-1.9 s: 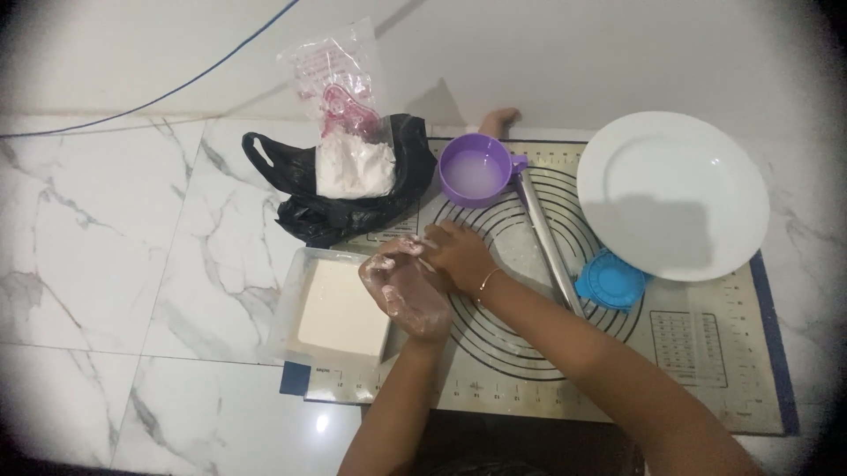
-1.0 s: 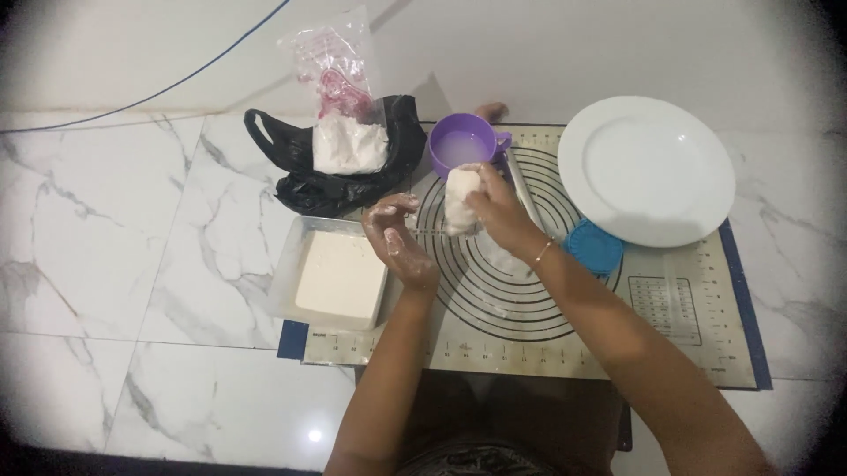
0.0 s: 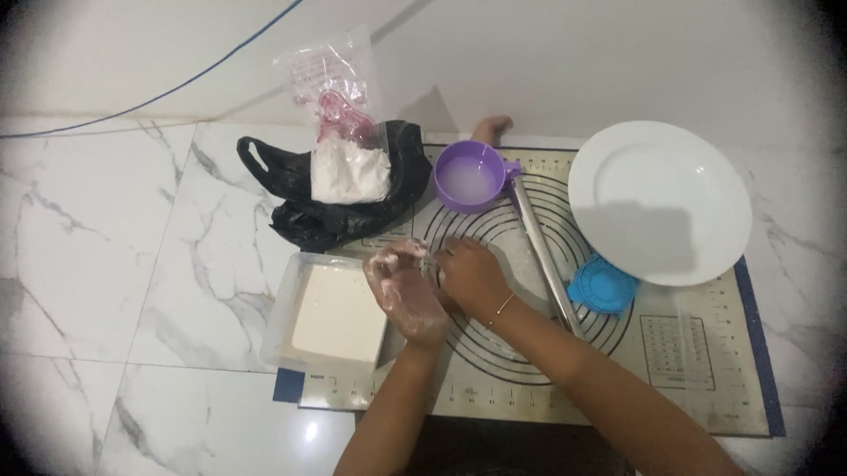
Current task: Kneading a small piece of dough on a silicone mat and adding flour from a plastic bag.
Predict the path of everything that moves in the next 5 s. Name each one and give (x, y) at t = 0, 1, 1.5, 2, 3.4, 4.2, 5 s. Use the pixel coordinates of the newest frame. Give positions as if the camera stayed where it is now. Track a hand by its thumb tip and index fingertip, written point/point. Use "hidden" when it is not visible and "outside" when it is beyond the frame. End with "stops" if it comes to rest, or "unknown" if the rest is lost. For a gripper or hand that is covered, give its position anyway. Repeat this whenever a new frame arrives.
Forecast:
white dough lump: hidden hidden (461, 258) (484, 255) (487, 281) hidden (466, 259)
left hand: (384, 280)/(394, 261) (403, 264)/(412, 248) (504, 282)/(466, 242) (496, 249)/(478, 233) (525, 313)/(498, 279) (524, 296)/(501, 305) (487, 276)/(450, 236)
right hand: (439, 259)/(434, 258) (440, 249)/(437, 248) (580, 207)/(529, 211) (642, 217)/(581, 218) (642, 215)/(593, 217) (636, 215)/(587, 218) (621, 217)/(569, 227)

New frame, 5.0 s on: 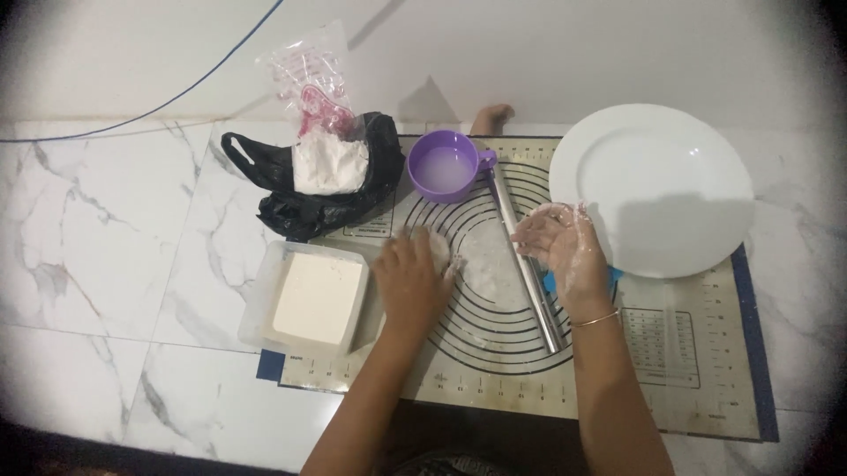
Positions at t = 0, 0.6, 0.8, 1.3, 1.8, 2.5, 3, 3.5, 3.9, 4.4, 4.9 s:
white dough lump: (435, 249) (435, 243) (433, 243) (429, 246) (472, 256) (459, 254) (450, 269) (457, 263) (461, 261) (493, 246) (523, 271)
left hand: (457, 264)/(419, 226) (448, 241)/(420, 232) (441, 239)/(421, 234) (442, 237)/(432, 241) (427, 215)/(423, 214) (422, 217)/(465, 211) (402, 219)/(459, 236) (410, 214)/(464, 243) (431, 215)/(469, 243) (455, 238)/(467, 216) (454, 251)/(479, 237)
right hand: (587, 202)/(538, 214) (585, 203)/(536, 215) (586, 205)/(538, 214) (552, 215)/(517, 222) (468, 283)/(474, 227) (473, 270)/(472, 250) (491, 283)/(479, 244) (495, 258)/(471, 221) (444, 293)/(464, 224) (489, 243)/(488, 223) (564, 226)/(525, 243)

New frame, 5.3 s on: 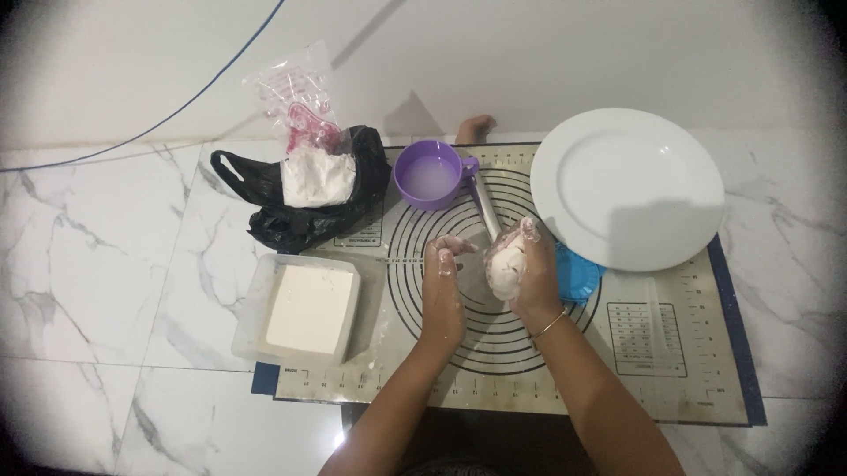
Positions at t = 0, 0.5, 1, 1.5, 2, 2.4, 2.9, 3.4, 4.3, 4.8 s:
white dough lump: (506, 270) (513, 266) (473, 235) (420, 260) (413, 258) (406, 255) (407, 260) hidden hidden hidden
left hand: (441, 249)/(465, 242) (453, 247)/(474, 243) (476, 232)/(441, 211) (378, 225)/(416, 239) (420, 252)/(422, 241) (381, 217)/(405, 242) (365, 220)/(400, 218) (413, 247)/(417, 227) (421, 258)/(415, 256) (435, 243)/(434, 254)
right hand: (528, 219)/(509, 248) (534, 213)/(522, 243) (519, 232)/(489, 211) (555, 235)/(480, 240) (563, 226)/(495, 236) (564, 225)/(494, 237) (556, 222)/(491, 237) (554, 219)/(491, 237) (545, 217)/(491, 236) (548, 217)/(498, 233)

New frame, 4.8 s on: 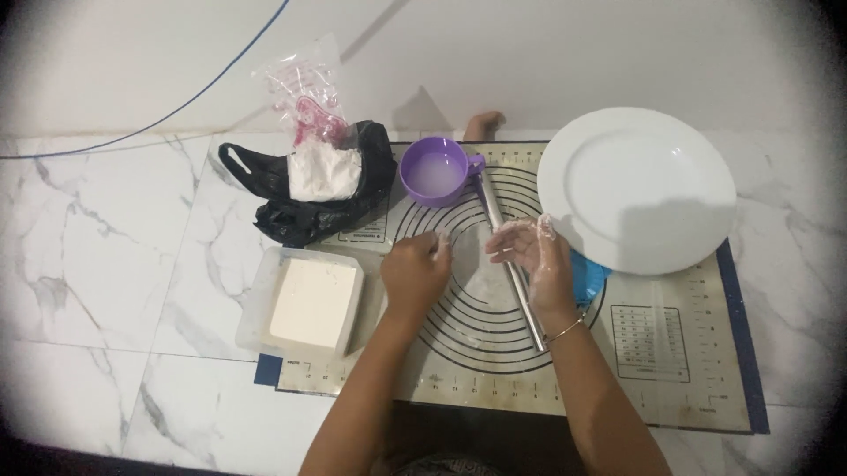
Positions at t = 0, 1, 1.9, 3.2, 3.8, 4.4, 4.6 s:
white dough lump: hidden hidden (442, 256) hidden (404, 252) (425, 222) (415, 256)
left hand: (438, 241)/(437, 252) (472, 242)/(456, 230) (428, 257)/(432, 229) (359, 273)/(384, 259) stops
right hand: (553, 216)/(502, 232) (557, 216)/(500, 235) (485, 238)/(476, 232) (383, 263)/(412, 250) (398, 253)/(413, 256) (443, 224)/(436, 201) (416, 273)/(423, 244)

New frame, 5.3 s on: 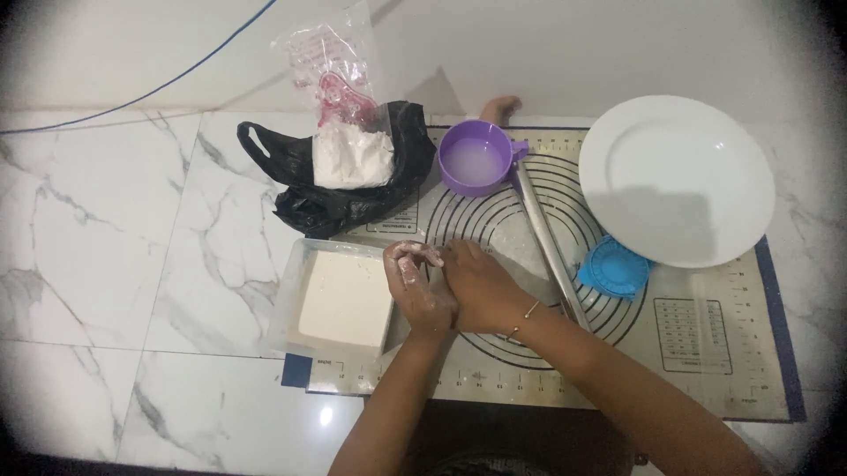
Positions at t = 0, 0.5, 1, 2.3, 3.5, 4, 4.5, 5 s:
white dough lump: (468, 252) (473, 257) hidden (443, 240) (460, 273) hidden hidden hidden
left hand: (399, 261)/(422, 246) (400, 261)/(424, 249) (400, 262)/(428, 249) (400, 266)/(429, 256) (398, 260)/(425, 252) (397, 266)/(426, 257) (397, 269)/(428, 261) (397, 278)/(426, 266)
right hand: (450, 312)/(442, 251) (474, 281)/(479, 233) (452, 245)/(456, 242) (445, 239)/(449, 241) (484, 277)/(471, 250) (427, 274)/(435, 252) (421, 273)/(433, 263) (426, 253)/(434, 263)

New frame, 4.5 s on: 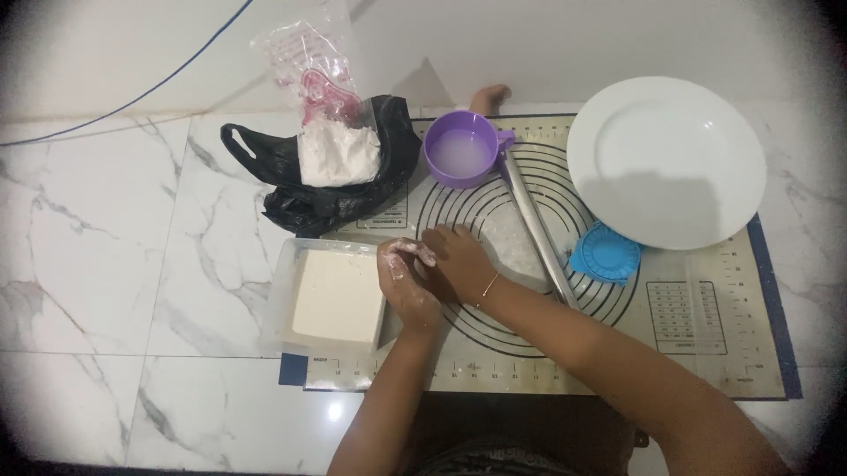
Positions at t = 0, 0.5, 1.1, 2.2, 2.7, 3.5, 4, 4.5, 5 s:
white dough lump: hidden hidden hidden hidden hidden hidden (444, 226) (465, 235) (457, 275)
left hand: (387, 258)/(418, 249) (386, 266)/(416, 254) (390, 263)/(418, 253) (386, 263)/(416, 255) (386, 263)/(416, 253) (403, 258)/(420, 254) (400, 267)/(414, 263) (413, 228)/(452, 206) (433, 228)/(452, 249)
right hand: (414, 263)/(426, 253) (419, 243)/(427, 252) (421, 241)/(430, 248) (415, 251)/(420, 238) (403, 247)/(426, 239) (404, 236)/(427, 235) (427, 216)/(439, 225) (491, 224)/(467, 221) (503, 219)/(481, 224)

